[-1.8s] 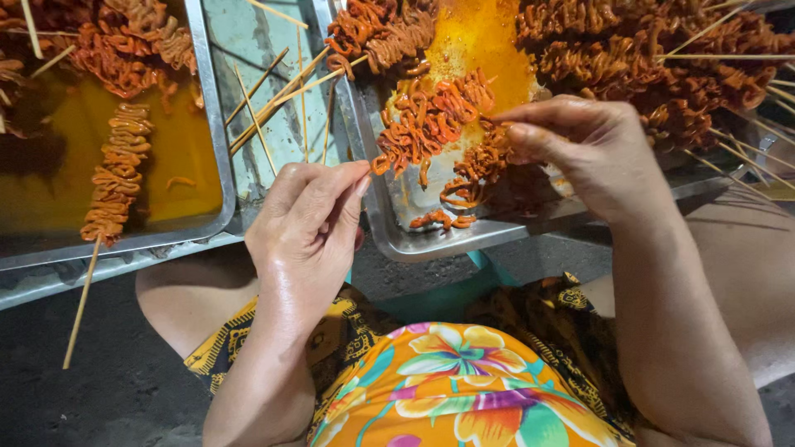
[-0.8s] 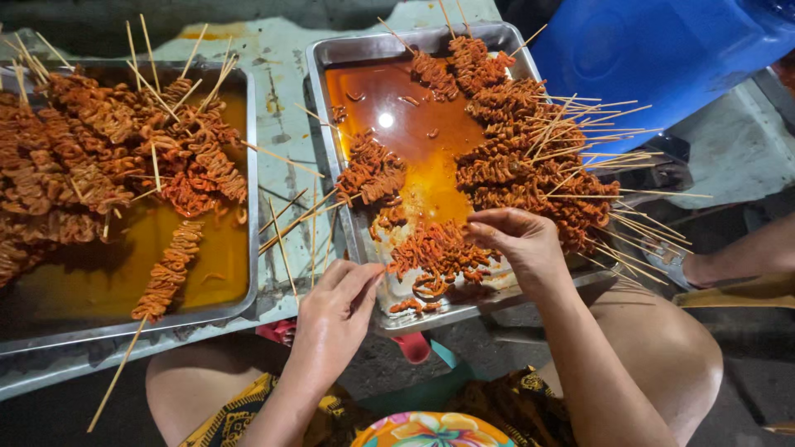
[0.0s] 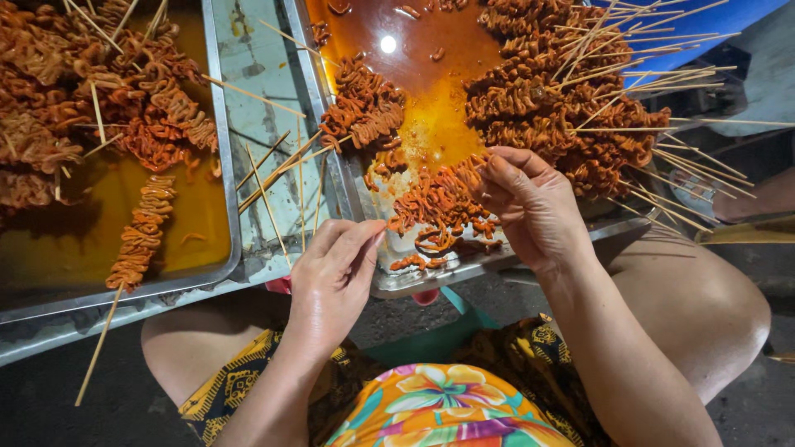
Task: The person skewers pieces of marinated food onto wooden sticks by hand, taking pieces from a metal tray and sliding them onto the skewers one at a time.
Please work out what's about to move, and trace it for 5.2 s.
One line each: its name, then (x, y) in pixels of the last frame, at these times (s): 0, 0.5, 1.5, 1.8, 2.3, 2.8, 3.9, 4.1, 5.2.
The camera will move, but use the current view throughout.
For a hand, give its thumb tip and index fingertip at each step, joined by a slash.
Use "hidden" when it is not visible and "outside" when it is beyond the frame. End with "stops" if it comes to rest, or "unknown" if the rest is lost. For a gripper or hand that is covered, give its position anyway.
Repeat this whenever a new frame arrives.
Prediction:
skewer of orange marinated intestines: (440, 195) (438, 192) (445, 193) (441, 194) (442, 195) (440, 174) (455, 54) (499, 38) hidden
thick skewer of brownish-orange intestines: (378, 122) (378, 122) (378, 122) (378, 122) (378, 122) (378, 122) (378, 122) (378, 122) (396, 175)
left hand: (380, 240)/(380, 225) (380, 240)/(378, 224) (384, 245)/(383, 225) (382, 246)/(381, 225) (388, 241)/(387, 221) (390, 229)/(386, 213) (308, 215)/(286, 184) (307, 214)/(295, 189) (325, 205)/(329, 194)
right hand: (502, 161)/(498, 151) (503, 163)/(499, 152) (507, 166)/(506, 152) (499, 173)/(503, 156) (497, 172)/(495, 159) (494, 177)/(482, 138) (478, 63)/(469, 50) (508, 47)/(508, 36) (514, 192)/(513, 167)

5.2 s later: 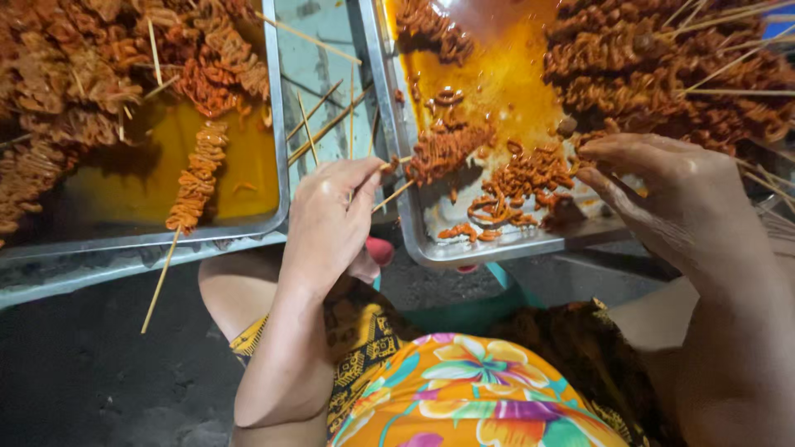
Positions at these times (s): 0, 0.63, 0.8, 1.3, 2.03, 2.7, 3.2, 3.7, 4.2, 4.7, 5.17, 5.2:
thick skewer of brownish-orange intestines: (450, 147) (498, 135) (538, 154) (550, 160) (574, 164) (525, 159) (475, 92) (520, 141) (539, 153) (543, 151) (543, 158) (543, 158)
left hand: (371, 175)/(377, 163) (409, 188)/(407, 167) (429, 204)/(424, 177) (445, 207)/(436, 192) (447, 214)/(449, 182) (485, 211)/(475, 193) (463, 163)/(453, 164) (473, 187)/(464, 184) (474, 210)/(475, 193) stops
right hand: (584, 175)/(588, 145) (488, 210)/(476, 192) (476, 212)/(460, 195) (484, 201)/(472, 185) (484, 216)/(476, 212) (479, 239)/(473, 228) (444, 271)/(441, 267) (515, 208)/(514, 159) (532, 170)/(531, 153) (526, 174)/(515, 152) (563, 145)/(546, 135) (561, 146)/(544, 137)

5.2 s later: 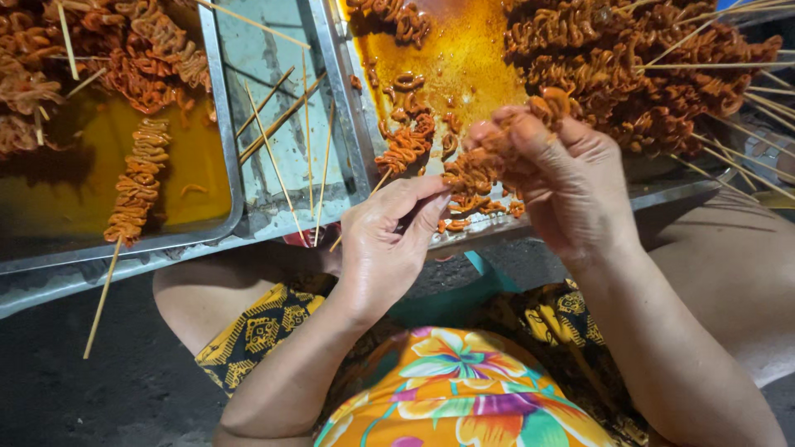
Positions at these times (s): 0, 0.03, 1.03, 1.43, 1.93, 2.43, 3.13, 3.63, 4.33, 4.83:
thick skewer of brownish-orange intestines: (509, 140) (509, 140) (492, 139) (500, 140) (502, 138) (517, 132) (435, 112) (437, 113) (444, 128) (471, 158)
strand of marinated intestine: hidden hidden hidden hidden hidden hidden hidden hidden (546, 130) (602, 98)
left hand: (443, 198)/(441, 185) (444, 198)/(441, 184) (438, 193)/(434, 182) (445, 196)/(442, 181) (447, 191)/(442, 181) (455, 192)/(449, 182) (385, 170)/(376, 161) (386, 174)/(383, 162) (380, 179)/(375, 173) (407, 202)/(404, 190)
right hand: (528, 126)/(511, 116) (526, 128)/(509, 118) (497, 156)/(502, 104) (509, 141)/(517, 100) (463, 190)/(466, 133) (488, 172)/(500, 123) (549, 167)/(542, 149) (486, 198)/(481, 180) (565, 132)/(564, 115) (633, 91)/(636, 85)

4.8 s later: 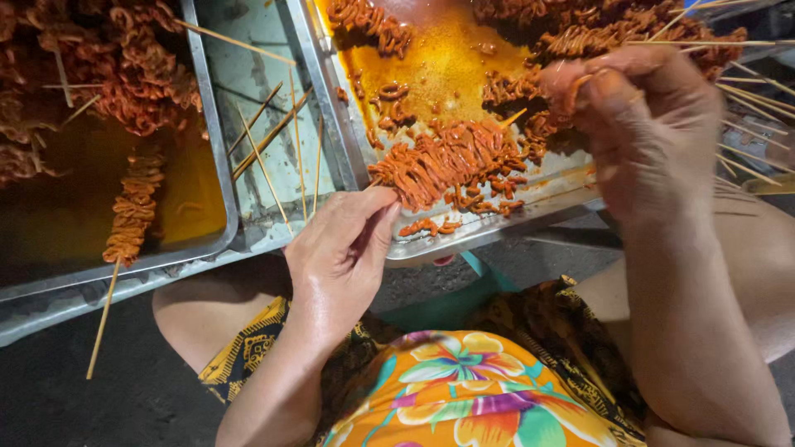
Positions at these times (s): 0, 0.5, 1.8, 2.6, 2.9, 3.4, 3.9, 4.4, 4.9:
strand of marinated intestine: (575, 94) (541, 109) (526, 121) (513, 118) (512, 124) (507, 117) (505, 115) (495, 126) (505, 137)
left hand: (392, 208)/(388, 197) (407, 212)/(400, 201) (396, 221)/(393, 197) (397, 221)/(394, 200) (401, 221)/(398, 203) (396, 222)/(393, 198) (390, 232)/(393, 199) (392, 229)/(394, 203) (393, 222)/(395, 201)
right hand: (604, 86)/(607, 79) (556, 101)/(555, 97) (551, 120)/(556, 109) (578, 82)/(554, 76) (529, 117)/(522, 101) (538, 118)/(530, 100) (546, 131)/(544, 110) (517, 140)/(519, 130) (548, 101)/(528, 79)

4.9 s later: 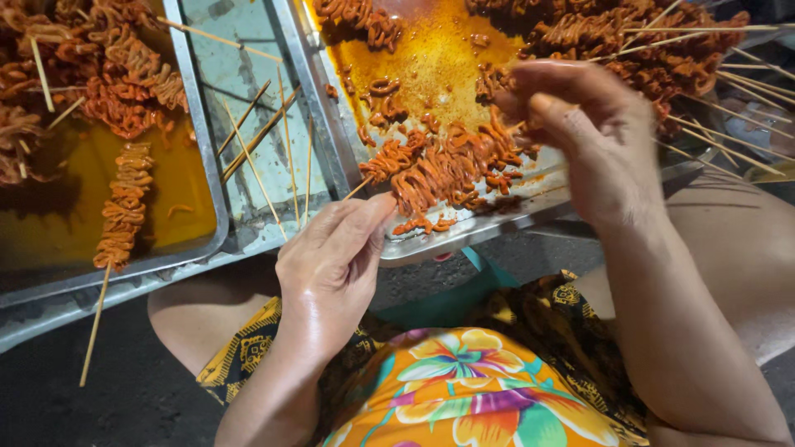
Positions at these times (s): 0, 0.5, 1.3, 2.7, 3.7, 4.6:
thick skewer of brownish-orange intestines: (447, 168) (441, 163) (439, 162) (411, 193) (440, 166) (437, 171)
left hand: (385, 220)/(387, 199) (383, 217)/(379, 198) (377, 236)/(378, 201) (369, 255)/(362, 223) (377, 231)/(375, 207) (382, 231)/(379, 207)
right hand: (540, 94)/(519, 71) (528, 121)/(528, 105) (510, 132)/(519, 125) outside (532, 116)/(526, 101) (521, 126)/(509, 109)

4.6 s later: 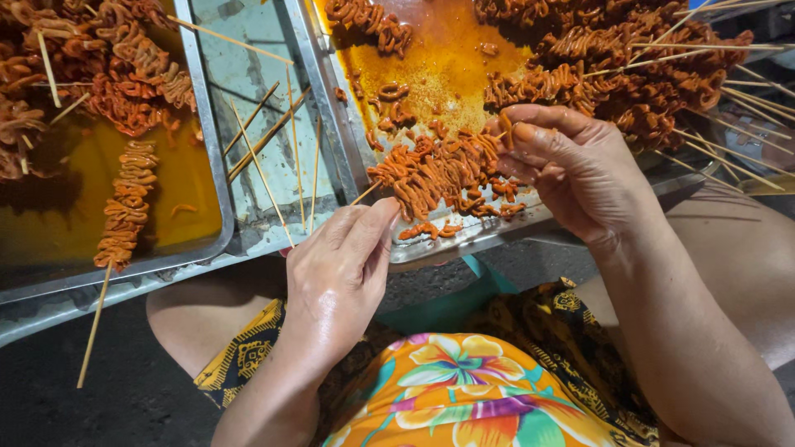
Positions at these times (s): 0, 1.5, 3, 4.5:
thick skewer of brownish-orange intestines: (447, 171) (439, 159) (455, 142) (453, 165)
left hand: (392, 227)/(392, 203) (379, 212)/(375, 194) (382, 205)/(379, 186) (400, 219)/(400, 197)
right hand: (528, 130)/(517, 114) (522, 172)/(498, 153) (474, 189)/(496, 184) (535, 124)/(524, 112)

